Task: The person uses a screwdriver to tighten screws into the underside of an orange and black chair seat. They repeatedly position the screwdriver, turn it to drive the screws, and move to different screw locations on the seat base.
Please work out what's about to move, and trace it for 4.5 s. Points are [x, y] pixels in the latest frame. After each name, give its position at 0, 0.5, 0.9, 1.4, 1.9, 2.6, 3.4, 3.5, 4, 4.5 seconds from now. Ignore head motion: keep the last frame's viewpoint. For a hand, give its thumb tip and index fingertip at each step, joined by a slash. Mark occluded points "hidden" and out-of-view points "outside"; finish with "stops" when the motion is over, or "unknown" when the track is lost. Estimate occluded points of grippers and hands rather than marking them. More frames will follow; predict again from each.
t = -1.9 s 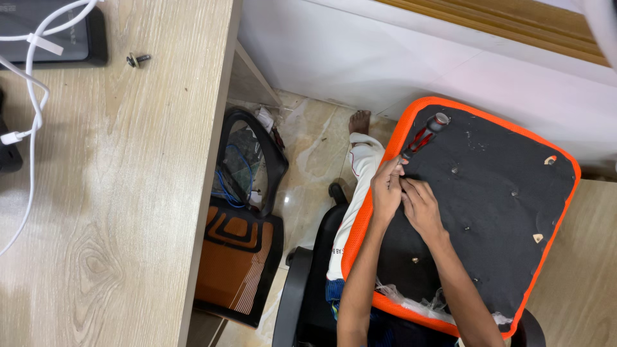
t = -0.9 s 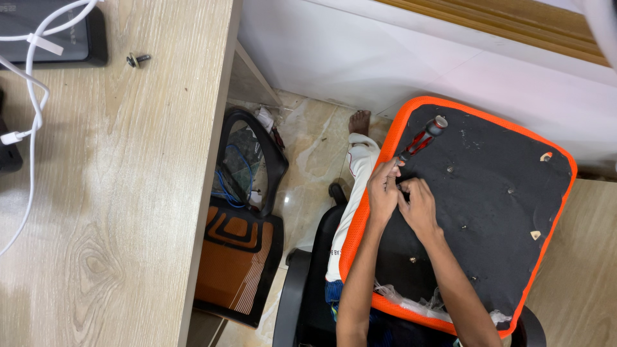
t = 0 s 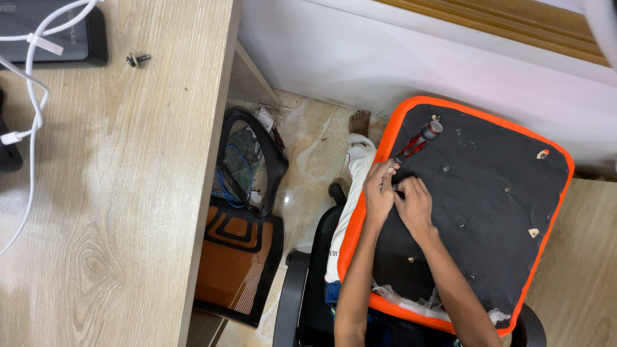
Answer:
red and black screwdriver: [412, 147] [412, 149] [411, 152] [447, 166] [429, 168] [417, 156] [395, 154] [393, 154] [413, 166] [417, 189]
left hand: [390, 168]/[394, 161] [391, 167]/[395, 163] [390, 167]/[394, 163] [406, 178]/[417, 164] [400, 177]/[407, 169] [395, 168]/[400, 162] [380, 164]/[386, 162] [381, 164]/[386, 162] [399, 177]/[404, 170] [368, 170]/[374, 165]
right hand: [393, 192]/[400, 187] [396, 194]/[400, 179] [399, 193]/[405, 175] [404, 198]/[412, 170] [406, 183]/[407, 156] [393, 195]/[397, 175] [379, 189]/[380, 182] [380, 193]/[382, 178] [392, 179]/[390, 176] [390, 185]/[388, 186]

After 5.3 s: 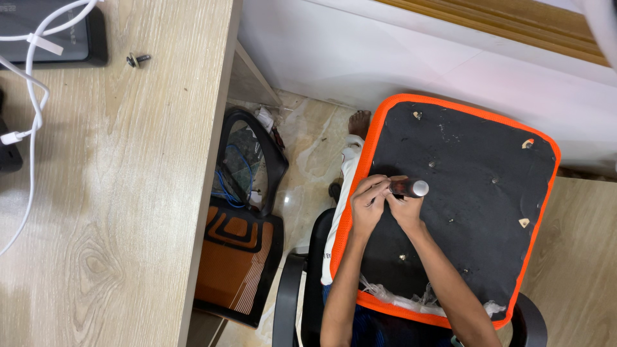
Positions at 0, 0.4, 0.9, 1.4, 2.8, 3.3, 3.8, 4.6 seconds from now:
red and black screwdriver: [400, 187] [403, 182] [411, 180] [418, 183] [404, 184] [410, 186] [410, 185] [402, 187]
right hand: [382, 187]/[387, 182] [390, 190]/[388, 178] [387, 184]/[392, 180] [397, 185]/[403, 180] [393, 185]/[394, 182] [395, 185]/[399, 181] [392, 186]/[391, 182] [385, 188]/[392, 184]

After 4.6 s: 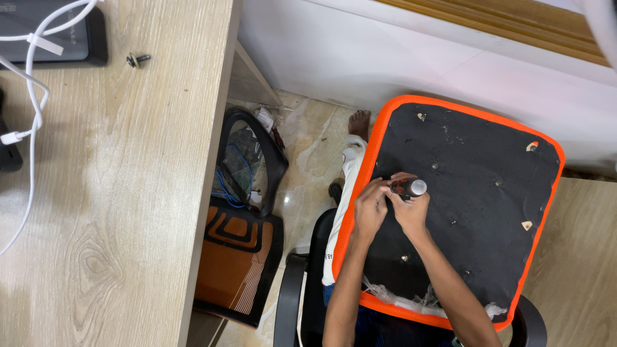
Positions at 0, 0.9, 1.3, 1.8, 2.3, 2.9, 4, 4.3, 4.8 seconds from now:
red and black screwdriver: [401, 187] [414, 180] [418, 181] [410, 180] [418, 179] [414, 184] [404, 185] [408, 187] [401, 184]
left hand: [382, 192]/[389, 186] [396, 189]/[395, 181] [389, 191]/[398, 181] [393, 189]/[395, 183] [395, 189]/[398, 183] [392, 188]/[393, 181] [383, 194]/[392, 183] stops
right hand: [385, 188]/[391, 184] [398, 185]/[402, 180] [400, 185]/[400, 181] [398, 184]/[398, 179] [399, 185]/[400, 181] [395, 187]/[399, 182] [393, 186]/[392, 183] stops

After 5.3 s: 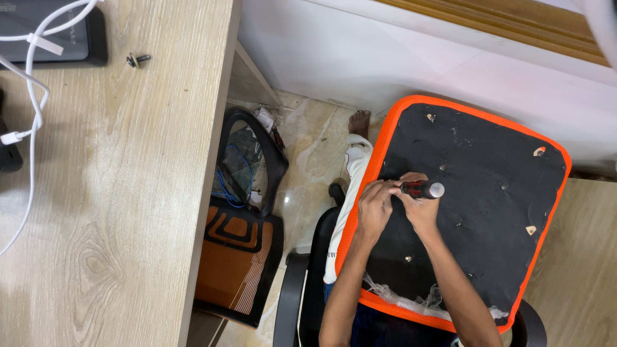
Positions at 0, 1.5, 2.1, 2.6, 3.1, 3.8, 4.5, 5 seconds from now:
red and black screwdriver: [413, 189] [398, 182] [402, 182] [409, 179] [399, 184] [405, 184] [396, 192] [417, 181]

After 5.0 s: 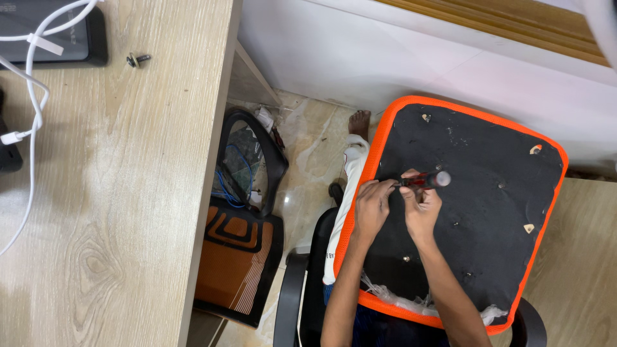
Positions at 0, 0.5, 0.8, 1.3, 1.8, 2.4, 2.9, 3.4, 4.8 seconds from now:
red and black screwdriver: [416, 181] [491, 168] [545, 189] [572, 185] [568, 184] [451, 222] [427, 244] [423, 253] [431, 265]
orange and black chair seat: [452, 210] [451, 209] [451, 209] [455, 196] [448, 194] [446, 195] [442, 199] [440, 201] [446, 204]
left hand: [388, 190]/[393, 181] [387, 185]/[365, 162] [386, 185]/[359, 171] [386, 173]/[368, 161] [382, 165]/[356, 151] [407, 203]/[408, 199] [400, 219]/[404, 214] [396, 232]/[400, 227] [396, 254]/[404, 255]
right hand: [400, 186]/[405, 178] [489, 167]/[481, 168] [536, 188]/[539, 188] [564, 189]/[559, 186] [561, 187]/[553, 184] [445, 230]/[439, 220] [424, 255]/[413, 240] [417, 261]/[409, 246] [428, 275]/[427, 250]

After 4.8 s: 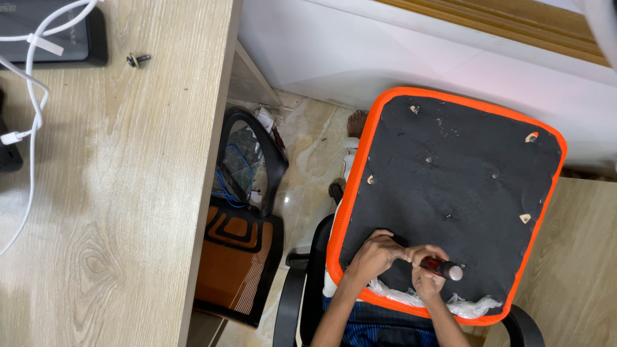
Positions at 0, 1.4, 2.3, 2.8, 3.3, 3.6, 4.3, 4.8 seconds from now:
red and black screwdriver: [432, 264] [426, 265] [430, 248] [427, 257] [432, 256] [433, 252] [447, 245] [432, 255]
left hand: [397, 253]/[405, 255] [406, 256]/[406, 251] [403, 254]/[405, 253] [407, 258]/[403, 251] [396, 251]/[402, 252] [397, 248]/[404, 248] [406, 244]/[413, 244] [403, 249]/[407, 250]
right hand: [429, 275]/[428, 249] [415, 271]/[424, 256] [429, 256]/[426, 238] [421, 263]/[418, 249] [425, 263]/[421, 247] [426, 259]/[423, 245] [434, 250]/[439, 235] [428, 261]/[428, 247]

